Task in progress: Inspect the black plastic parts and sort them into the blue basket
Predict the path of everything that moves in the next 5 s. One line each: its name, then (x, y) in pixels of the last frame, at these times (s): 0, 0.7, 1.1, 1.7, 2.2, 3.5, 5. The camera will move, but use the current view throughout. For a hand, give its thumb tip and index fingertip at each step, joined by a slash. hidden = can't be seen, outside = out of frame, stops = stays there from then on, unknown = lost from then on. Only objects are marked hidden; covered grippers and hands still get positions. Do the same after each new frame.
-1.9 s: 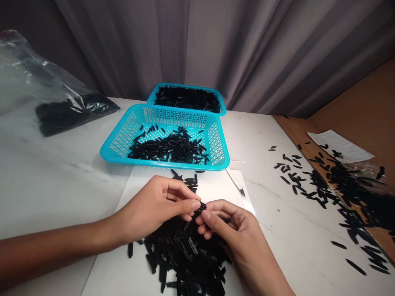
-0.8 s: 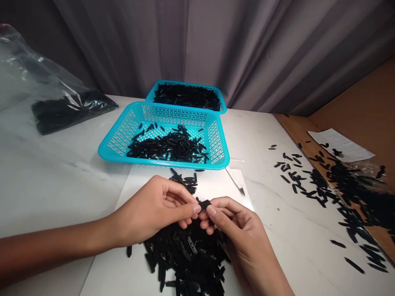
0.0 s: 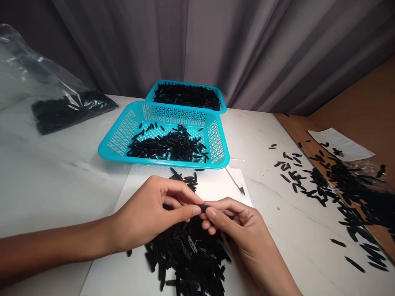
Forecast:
left hand: (202, 206)/(205, 206) (190, 190)/(199, 181) (195, 212)/(202, 214) (192, 213)/(188, 217) (195, 214)/(195, 215) (203, 219)/(208, 206) (198, 202)/(203, 200)
right hand: (207, 205)/(202, 207) (209, 206)/(200, 190) (206, 208)/(197, 188) (201, 217)/(194, 189) (198, 213)/(197, 209) (204, 209)/(199, 208) (204, 206)/(196, 208)

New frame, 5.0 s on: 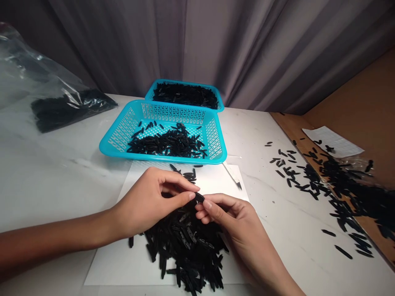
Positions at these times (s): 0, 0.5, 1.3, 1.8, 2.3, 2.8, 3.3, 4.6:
left hand: (197, 194)/(201, 192) (198, 196)/(202, 194) (200, 203)/(199, 203) (199, 187)/(198, 194) (202, 196)/(199, 206) (178, 148)/(181, 140) (201, 207)/(209, 201) (194, 200)/(205, 188)
right hand: (202, 198)/(195, 201) (203, 197)/(197, 204) (200, 204)/(200, 212) (295, 162)/(277, 165) (205, 200)/(198, 201) (228, 182)/(212, 181) (235, 182)/(198, 178) (205, 200)/(202, 200)

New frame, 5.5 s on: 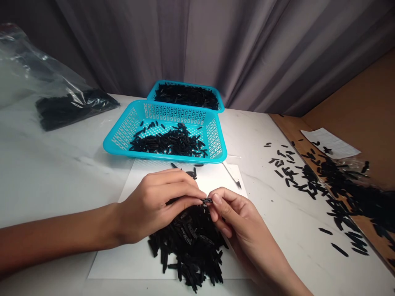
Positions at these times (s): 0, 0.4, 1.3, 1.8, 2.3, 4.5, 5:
pile of black plastic parts: (187, 234) (187, 234) (187, 234) (185, 235) (174, 235) hidden (176, 222)
left hand: (200, 198)/(209, 200) (203, 201)/(207, 199) (194, 235)/(207, 194) (173, 225)/(198, 174) (189, 201)/(198, 168) unknown
right hand: (211, 190)/(213, 215) (212, 190)/(215, 217) (242, 189)/(211, 172) (212, 239)/(216, 196) (187, 184)/(192, 166) unknown

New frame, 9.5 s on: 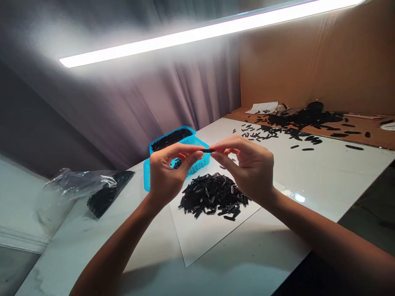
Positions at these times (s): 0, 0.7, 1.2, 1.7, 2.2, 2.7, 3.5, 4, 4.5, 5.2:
small black plastic part: hidden hidden hidden hidden (204, 161) (204, 155) (205, 152) stops
left hand: (204, 154)/(205, 150) (203, 152)/(206, 152) (205, 152)/(206, 162) (183, 148)/(181, 143) (205, 169)/(208, 158) (204, 160)/(203, 156) (202, 156)/(202, 151) (202, 156)/(208, 154) (201, 153)/(205, 151) (201, 154)/(204, 152)
right hand: (212, 153)/(210, 151) (213, 152)/(211, 151) (214, 153)/(213, 158) (214, 187)/(209, 187) (204, 159)/(203, 162) (205, 155)/(204, 156) (209, 153)/(207, 152) stops

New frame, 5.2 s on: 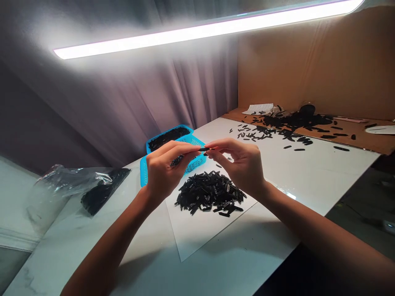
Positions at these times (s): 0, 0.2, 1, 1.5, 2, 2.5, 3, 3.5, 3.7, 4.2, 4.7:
left hand: (198, 151)/(202, 150) (199, 152)/(203, 152) (203, 156)/(205, 151) (202, 153)/(201, 149) (200, 154)/(200, 148) (199, 151)/(201, 147) (199, 153)/(200, 149) (200, 152)/(201, 150) (179, 141)/(176, 135) (204, 153)/(197, 146) (198, 150)/(196, 147)
right hand: (208, 151)/(205, 149) (208, 151)/(206, 149) (204, 154)/(206, 149) (204, 155)/(206, 149) (206, 153)/(208, 151) (206, 154)/(207, 153) (209, 152)/(208, 155) (208, 153)/(208, 155) (206, 153)/(203, 151) (200, 157)/(201, 159) (203, 154)/(204, 153)

